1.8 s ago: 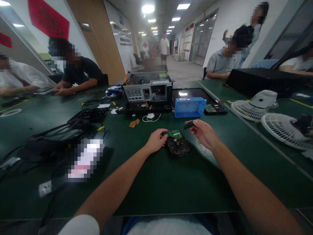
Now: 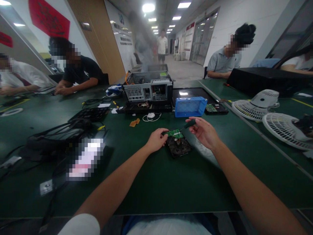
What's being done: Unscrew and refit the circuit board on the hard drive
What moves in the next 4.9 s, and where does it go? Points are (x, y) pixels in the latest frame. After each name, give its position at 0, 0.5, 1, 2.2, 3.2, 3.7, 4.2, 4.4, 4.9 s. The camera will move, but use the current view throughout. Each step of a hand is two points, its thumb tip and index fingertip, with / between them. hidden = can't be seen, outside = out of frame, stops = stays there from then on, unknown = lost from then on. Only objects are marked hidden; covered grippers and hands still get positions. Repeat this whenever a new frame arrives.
right hand: (195, 120)/(192, 118) (195, 120)/(193, 120) (194, 121)/(190, 119) (196, 120)/(193, 121) (195, 120)/(188, 121) (195, 119)/(189, 117) (190, 124)/(190, 125) (191, 123)/(187, 121) (190, 124)/(188, 124)

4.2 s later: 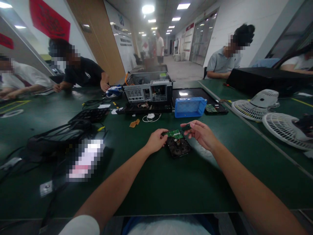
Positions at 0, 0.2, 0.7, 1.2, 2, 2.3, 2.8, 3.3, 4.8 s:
right hand: (191, 124)/(190, 125) (191, 124)/(187, 121) (191, 124)/(188, 125) (191, 124)/(186, 122) (192, 123)/(188, 119) (191, 124)/(189, 122) (193, 122)/(188, 120) stops

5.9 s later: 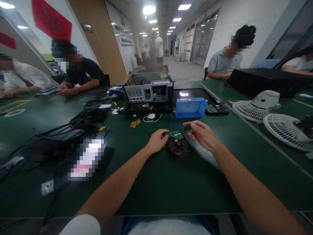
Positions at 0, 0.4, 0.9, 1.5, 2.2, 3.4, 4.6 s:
right hand: (191, 124)/(189, 125) (194, 121)/(188, 121) (193, 122)/(190, 123) (194, 120)/(190, 123) (195, 121)/(189, 123) (193, 122)/(188, 124) (202, 117)/(192, 121)

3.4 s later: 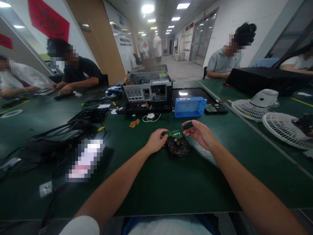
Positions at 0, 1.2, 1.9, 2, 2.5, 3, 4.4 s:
dark green-handled screwdriver: (187, 126) (191, 124) (215, 123) (212, 124) (203, 123) (203, 125) (184, 134)
right hand: (192, 121)/(187, 124) (201, 116)/(191, 121) (213, 125)/(214, 120) (210, 125)/(210, 121) (200, 124)/(205, 118) (201, 125)/(202, 123) (181, 136)/(180, 137)

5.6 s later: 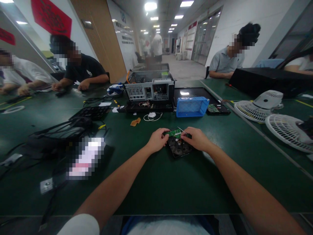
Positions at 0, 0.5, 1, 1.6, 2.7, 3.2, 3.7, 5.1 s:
dark green-handled screwdriver: (186, 134) (187, 134) (190, 131) (195, 136) (203, 122) (198, 122) (193, 124) (191, 124)
right hand: (183, 136)/(182, 137) (183, 136)/(182, 137) (185, 134)/(184, 135) (192, 150)/(197, 143) (200, 124)/(202, 118) (195, 119)/(199, 118) (190, 122)/(194, 120) (187, 125)/(197, 113)

